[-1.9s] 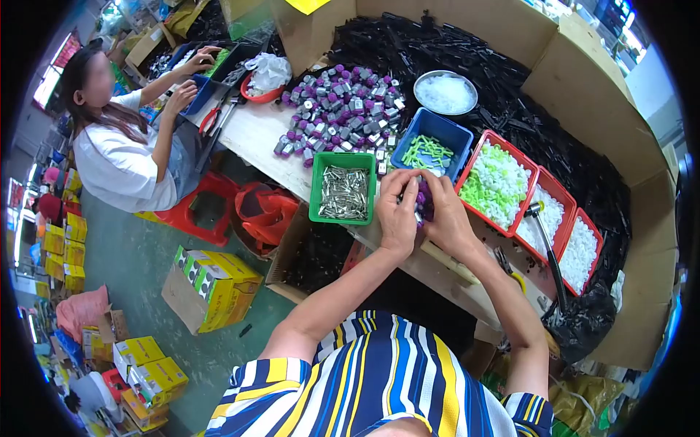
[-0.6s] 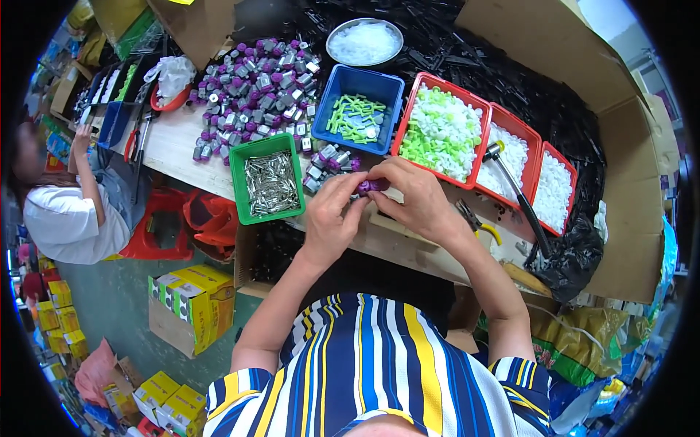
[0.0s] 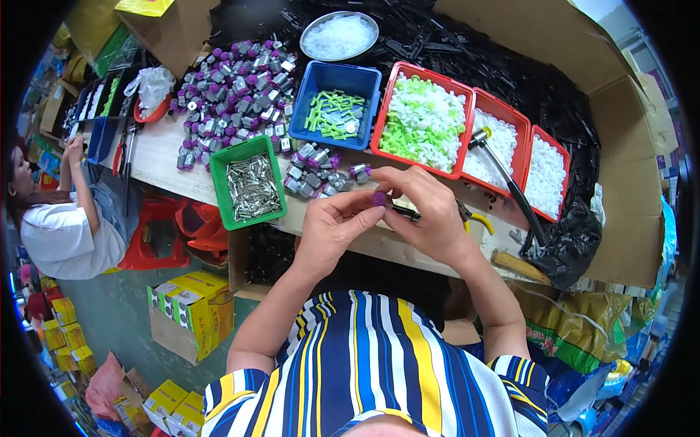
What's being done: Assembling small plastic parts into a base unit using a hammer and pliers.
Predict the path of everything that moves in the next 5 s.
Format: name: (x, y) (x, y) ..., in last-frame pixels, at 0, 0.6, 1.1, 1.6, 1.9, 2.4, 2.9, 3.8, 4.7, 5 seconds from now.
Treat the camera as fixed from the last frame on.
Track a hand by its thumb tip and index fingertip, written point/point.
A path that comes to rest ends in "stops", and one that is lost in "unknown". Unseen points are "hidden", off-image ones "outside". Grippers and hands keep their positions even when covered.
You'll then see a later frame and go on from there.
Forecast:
small metal motor with purple cap: (380, 199) (394, 199) (371, 205) stops
left hand: (377, 208)/(380, 191) (366, 211)/(368, 191) (358, 224)/(364, 209) (366, 228)/(370, 210) (366, 233)/(371, 211) (254, 191)/(254, 181) (252, 185)/(249, 180) (236, 176)/(236, 177) (369, 220)/(370, 212) (363, 226)/(367, 217)
right hand: (384, 209)/(376, 171) (402, 214)/(405, 196) (377, 214)/(383, 202) (380, 216)/(385, 203) (383, 190)/(385, 176) (347, 114)/(345, 112) (403, 141)/(402, 133) (406, 137)/(409, 133) (382, 213)/(384, 210) (379, 210)/(382, 208)

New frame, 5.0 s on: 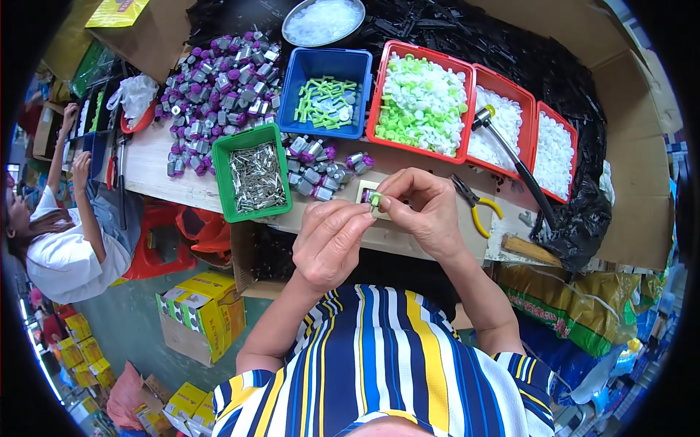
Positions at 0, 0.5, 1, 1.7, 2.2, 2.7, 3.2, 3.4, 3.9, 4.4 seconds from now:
green plastic gear: (375, 200) (379, 211) (382, 214) (389, 201) stops
left hand: (364, 221)/(367, 212) (374, 223)/(368, 206) (385, 231)/(382, 200) (389, 232)/(391, 209) (389, 228)/(389, 207) (380, 229)/(384, 208) (253, 183)/(249, 172) (254, 180)/(251, 174) (245, 180)/(243, 176) (284, 182)/(283, 177)
right hand: (381, 202)/(384, 199) (385, 214)/(387, 209) (392, 221)/(392, 211) (404, 203)/(403, 196) (403, 204)/(403, 196) (488, 157)/(485, 150) (480, 143)/(478, 136) (486, 142)/(482, 134) (488, 145)/(481, 139) (479, 142)/(477, 137)

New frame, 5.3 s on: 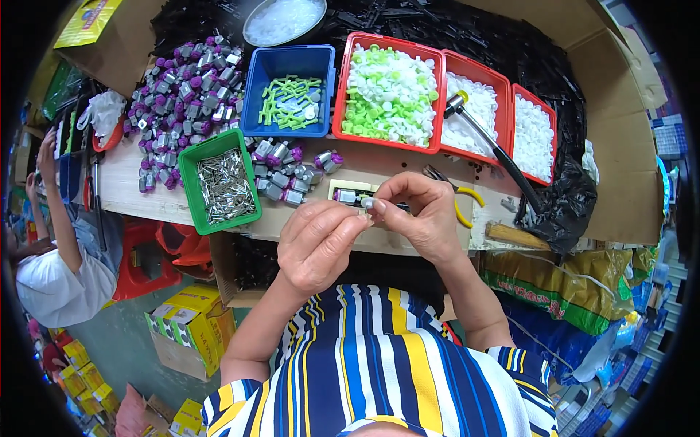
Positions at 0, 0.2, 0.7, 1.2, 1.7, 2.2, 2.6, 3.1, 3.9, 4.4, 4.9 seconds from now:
white plastic gear: (367, 202) (369, 203) (360, 205) (370, 219) (375, 206) (372, 205) hidden hidden (368, 202) stops
left hand: (361, 223)/(362, 215) (362, 224)/(367, 215) (348, 206)/(344, 200) (361, 211)/(365, 199) (369, 231)/(362, 196) (365, 231)/(369, 212) (362, 232)/(367, 213) (363, 227)/(369, 210) (226, 189)/(222, 182) (227, 185)/(224, 180) (218, 184)/(215, 181)
right hand: (374, 206)/(374, 200) (376, 207)/(377, 201) (378, 203)/(371, 195) (377, 225)/(379, 215) (390, 214)/(389, 205) (381, 209)/(383, 202) (380, 210)/(380, 202) (384, 208)/(383, 198) (519, 145)/(520, 142) (518, 143)/(519, 138) (532, 145)/(529, 144)

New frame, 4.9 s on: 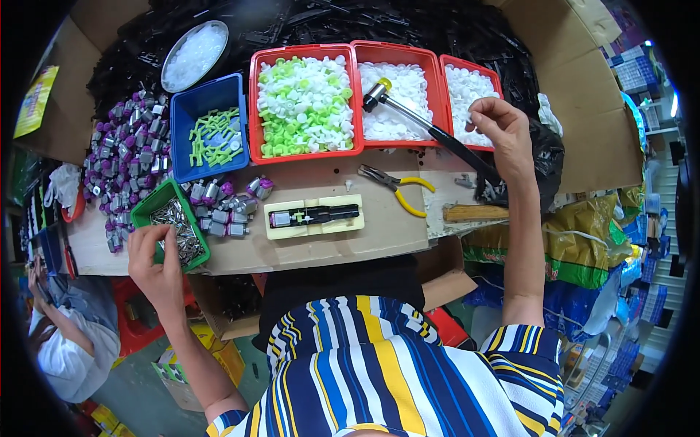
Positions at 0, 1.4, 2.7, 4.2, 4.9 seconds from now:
white plastic gear: (471, 118) (320, 219) (321, 230) (320, 215) (316, 218)
left hand: (169, 233)/(166, 232) (309, 230)/(301, 230) (326, 246)/(318, 221) (320, 248)/(314, 228) (322, 242)/(317, 225)
right hand: (471, 115)/(468, 114) (326, 214)/(320, 213) (327, 236)/(327, 227) (336, 221)/(329, 213) (335, 221)/(325, 209)

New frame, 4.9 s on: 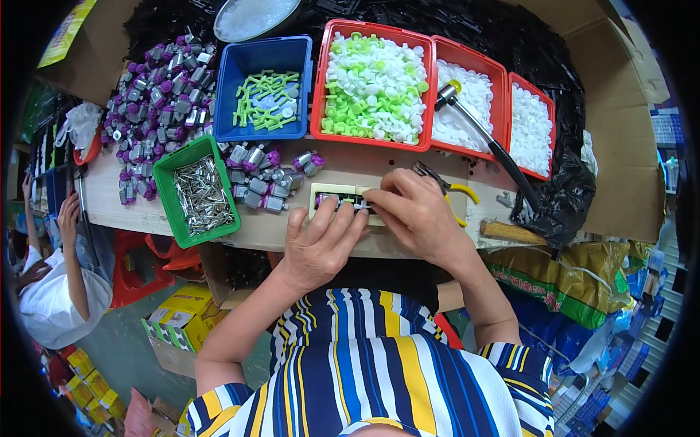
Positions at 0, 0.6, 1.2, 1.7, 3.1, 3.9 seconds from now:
left hand: (358, 231)/(359, 214) (341, 233)/(351, 215) (346, 229)/(356, 211) (346, 232)/(356, 214) (272, 100)/(267, 92) (267, 105)/(270, 96)
right hand: (380, 213)/(373, 199) (374, 234)/(370, 214) (380, 221)/(369, 199) (383, 216)/(370, 199) (485, 193)/(492, 178) (474, 198)/(479, 190)

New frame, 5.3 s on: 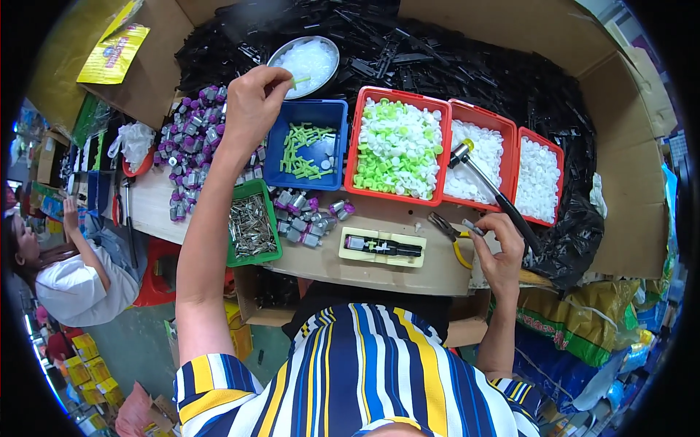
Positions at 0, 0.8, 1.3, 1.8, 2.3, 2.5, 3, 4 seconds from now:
green plastic rod: (300, 81) (378, 223) (377, 238) (377, 237) (384, 236) (390, 240) (383, 242) (385, 244)
small gray plastic sleeve: (472, 227) (402, 227) (391, 239) (393, 240) (399, 238) (404, 245) (417, 248) (405, 247)
left hand: (287, 82)/(285, 76) (359, 221)/(360, 214) (367, 236)/(368, 231) (376, 242)/(380, 225) (375, 236)/(374, 230) (380, 238)/(380, 233) (372, 247)/(374, 227) (376, 265)/(380, 251)
right hand: (475, 234)/(481, 225) (411, 234)/(411, 223) (404, 252)/(402, 243) (404, 248)/(404, 238) (401, 258)/(407, 237) (403, 261)/(407, 237) (423, 262)/(427, 244) (417, 264)/(419, 243)

